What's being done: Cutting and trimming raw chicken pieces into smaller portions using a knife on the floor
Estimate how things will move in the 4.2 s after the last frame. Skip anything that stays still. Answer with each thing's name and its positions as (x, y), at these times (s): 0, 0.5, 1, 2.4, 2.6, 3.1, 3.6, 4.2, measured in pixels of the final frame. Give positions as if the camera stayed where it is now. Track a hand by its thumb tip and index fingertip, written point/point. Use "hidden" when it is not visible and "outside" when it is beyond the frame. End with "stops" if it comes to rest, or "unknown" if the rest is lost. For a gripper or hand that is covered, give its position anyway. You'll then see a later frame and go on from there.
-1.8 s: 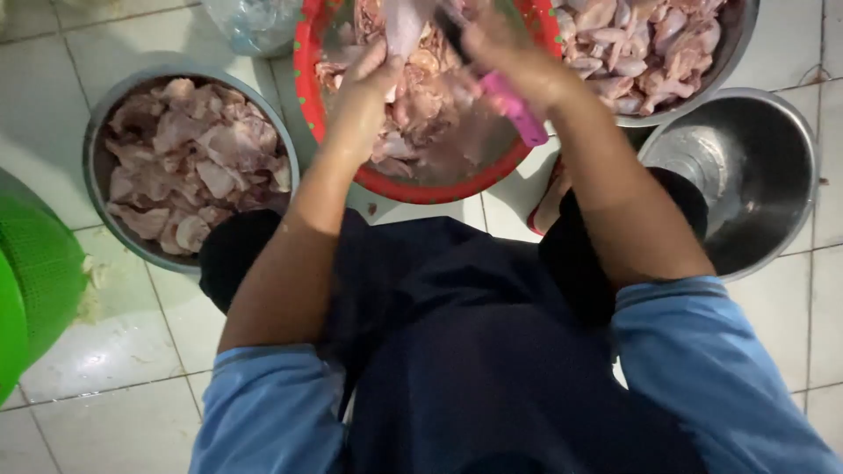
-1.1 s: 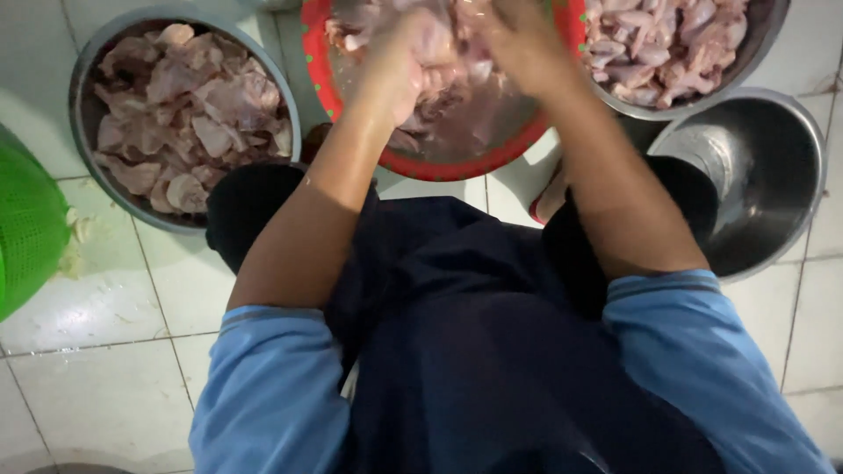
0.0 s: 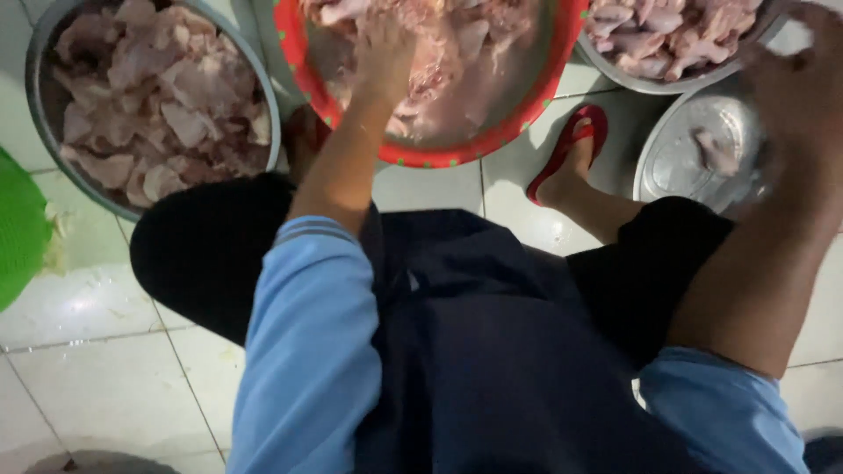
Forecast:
knife with pink handle: hidden hidden (508, 38) outside outside outside (520, 1) (553, 87)
large raw chicken piece with skin: (415, 46) (382, 25) outside outside outside outside (387, 5) hidden
left hand: (391, 73)/(406, 33) (388, 18)/outside (389, 33)/outside (423, 0)/outside (426, 2)/outside (442, 21)/outside (390, 32)/(387, 8) (334, 64)/(331, 37)
right hand: (753, 52)/(791, 13) (604, 39)/outside outside/(480, 3) outside outside outside outside outside/(501, 33)

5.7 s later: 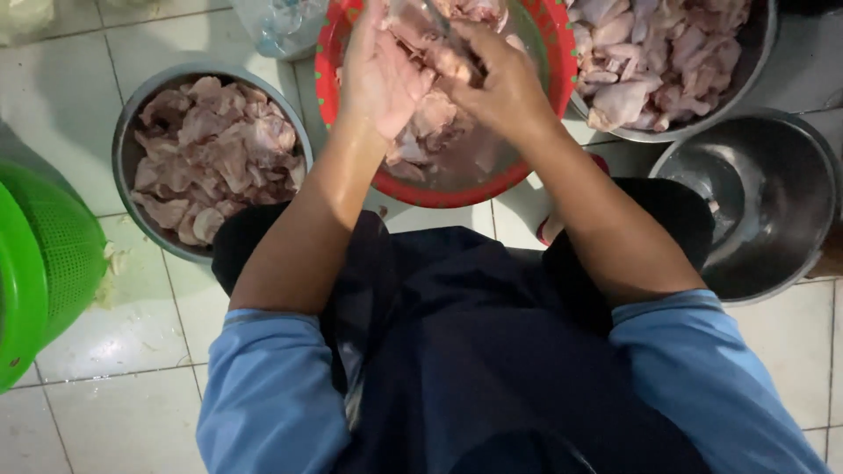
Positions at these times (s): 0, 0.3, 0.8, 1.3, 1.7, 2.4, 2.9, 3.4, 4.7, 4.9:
knife with pink handle: (461, 50) (524, 88) (541, 74) (471, 75) (465, 63) (466, 47) (475, 38) (478, 31) (454, 60) (451, 51)
raw chicken piece with bone: (421, 39) (444, 40) (455, 47) (455, 42) (448, 47) (443, 52) (445, 54) (449, 56) (442, 73) (448, 77)
left hand: (384, 2)/outside (438, 52)/(427, 3) (463, 72)/(450, 32) (458, 84)/(445, 51) (457, 75)/(454, 55) (452, 72)/(446, 59) (447, 84)/(430, 82) (455, 90)/(457, 73) (463, 80)/(465, 70) (467, 84)/(463, 54)
right hand: (445, 83)/(451, 22) (486, 56)/(488, 61) (529, 22)/(499, 16) (483, 82)/(474, 30) (470, 70)/(463, 20) (465, 60)/(463, 20) (479, 56)/(486, 5) (481, 50)/(468, 26) (459, 70)/(456, 33) (460, 65)/(453, 32)

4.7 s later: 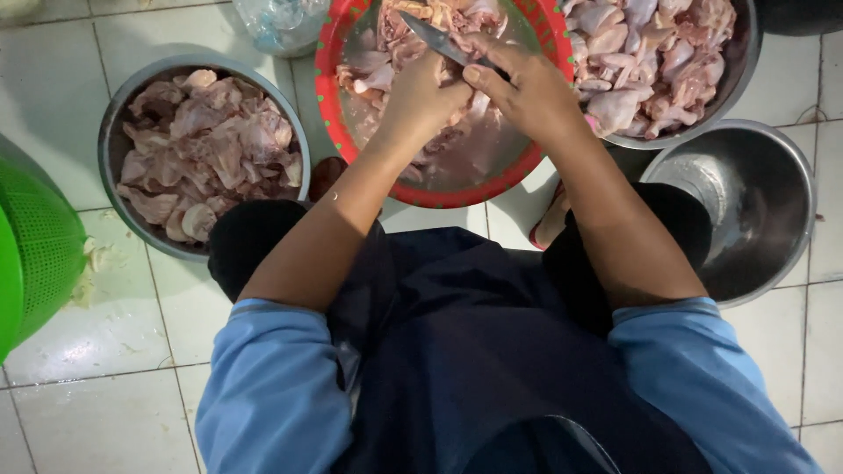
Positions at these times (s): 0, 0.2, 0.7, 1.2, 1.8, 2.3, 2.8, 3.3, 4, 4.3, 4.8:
knife with pink handle: (464, 59) (460, 51) (568, 75) (547, 91) (517, 86) (543, 80) (570, 78) (596, 112) (516, 138) (476, 88) (452, 35)
raw chicken piece with bone: (450, 72) (455, 77) (459, 97) (454, 88) (459, 86) (454, 69) (409, 93) hidden hidden hidden hidden
meaty raw chicken chunk: hidden hidden hidden hidden hidden hidden hidden (389, 113) (394, 94) (392, 54) (411, 35)
left hand: (471, 80)/(474, 70) (474, 85)/(470, 55) (466, 108)/(471, 105) (449, 59)/(456, 48) (463, 59)/(457, 50) (440, 51)/(437, 54) (393, 56)/(395, 63) (415, 138)/(403, 113) (399, 107)/(388, 108) (415, 82)/(404, 51) (424, 62)/(430, 36)
right hand: (469, 69)/(466, 33) (469, 64)/(462, 33) (524, 31)/(529, 34) (518, 41)/(505, 40) (495, 31)/(488, 28) (527, 25)/(497, 5) (555, 17)/(549, 42) (574, 76)/(565, 99) (474, 97)/(482, 62) (456, 59)/(465, 29) (454, 48)/(455, 9)

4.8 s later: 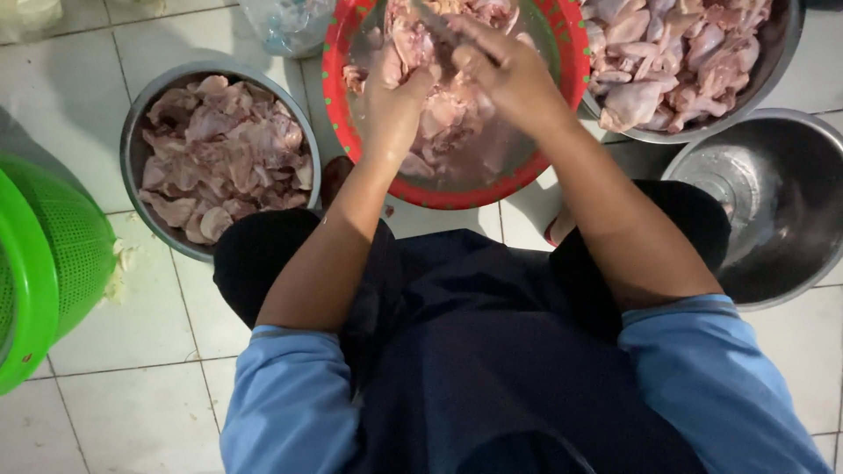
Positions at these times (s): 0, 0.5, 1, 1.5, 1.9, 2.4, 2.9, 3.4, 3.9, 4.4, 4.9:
knife with pink handle: (454, 39) (574, 57) (450, 40) (563, 48) (536, 37) (496, 21) (586, 75) (522, 66) (560, 19) (527, 49) (525, 55)
meaty raw chicken chunk: (412, 42) (416, 34) (404, 39) (412, 38) (378, 65) (386, 77) (501, 68) (479, 77) (479, 65) (481, 66) (475, 76)
left hand: (426, 69)/(431, 42) (435, 55)/(432, 23) (428, 49)/(422, 30) (409, 36)/outside (364, 82)/(375, 27) (371, 61)/(371, 38) (495, 42)/(512, 42) (487, 69)/(484, 59) (488, 73)/(478, 40) (488, 71)/(487, 37) (484, 58)/(456, 27)
right hand: (456, 54)/(457, 13) outside/(543, 15) (456, 59)/(448, 20) outside (484, 29)/outside (465, 3)/(461, 3) (562, 42)/(560, 24) (524, 72)/(545, 6) (553, 37)/outside (534, 64)/(516, 26) (526, 65)/(517, 25)

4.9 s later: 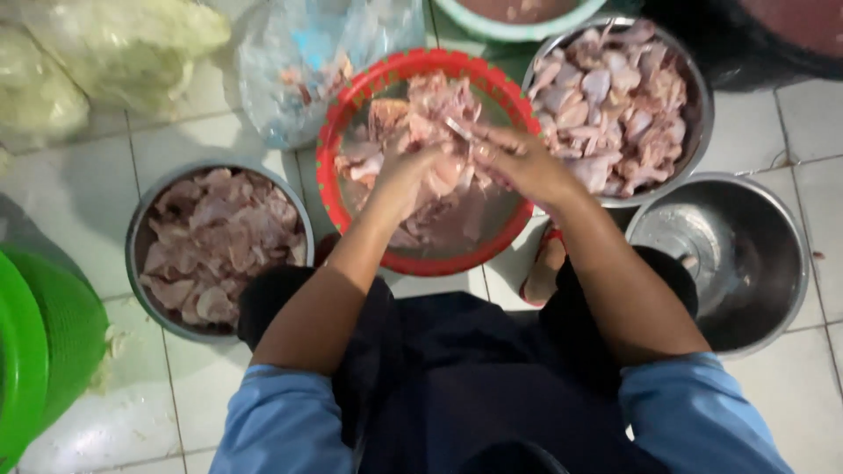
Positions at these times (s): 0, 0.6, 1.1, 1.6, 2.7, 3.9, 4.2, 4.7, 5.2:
knife with pink handle: (474, 142) (494, 126) (473, 139) (490, 142) (458, 147) (466, 144) (454, 142) (475, 155) (444, 156)
meaty raw chicken chunk: (439, 158) (436, 167) (444, 170) (449, 175) (443, 180) (444, 177) (443, 179) (440, 187) (437, 201)
left hand: (444, 145)/(420, 121) (446, 153)/(410, 131) (448, 145)/(442, 141) (458, 162)/(462, 153) (453, 162)/(457, 165) (437, 163)/(429, 148) (439, 163)/(434, 141) (436, 179)/(435, 160) (453, 179)/(447, 184)
right hand: (475, 150)/(465, 120) (496, 131)/(495, 94) (479, 146)/(465, 116) (480, 141)/(467, 112) (455, 154)/(443, 125) (458, 150)/(452, 118) (453, 150)/(449, 120) (468, 169)/(460, 119) (447, 165)/(445, 132)

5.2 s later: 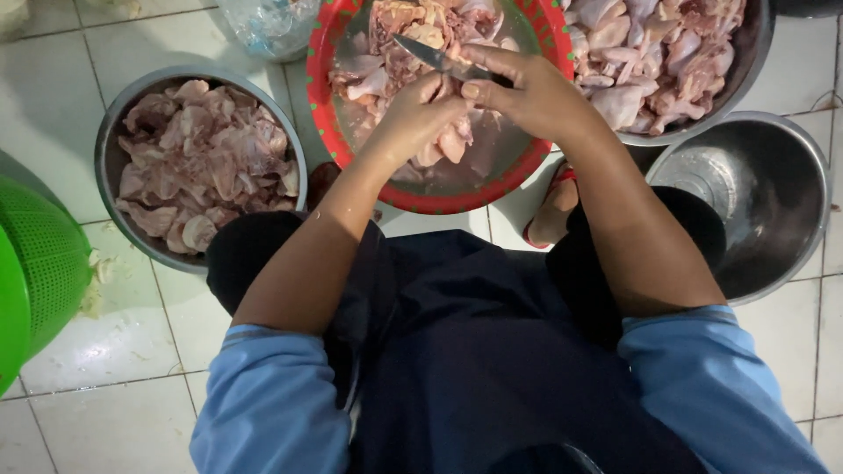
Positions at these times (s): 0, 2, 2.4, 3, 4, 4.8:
knife with pink handle: (461, 72) (517, 63) (527, 97) (531, 96) (492, 45) (475, 46)
meaty raw chicken chunk: (448, 129) (287, 121) hidden hidden hidden hidden
pale pink raw chicken piece: hidden hidden (391, 120) (432, 133) (420, 23) (454, 6)
left hand: (468, 102)/(460, 108) (297, 121)/(278, 115) (415, 158)/(406, 123) (424, 130)/(421, 118) (417, 38)/(421, 26) (423, 18)/(431, 11)
right hand: (465, 84)/(463, 41) (520, 77)/(512, 50) (522, 112)/(520, 71) (501, 104)/(508, 92) (487, 62)/(476, 19) (482, 52)/outside

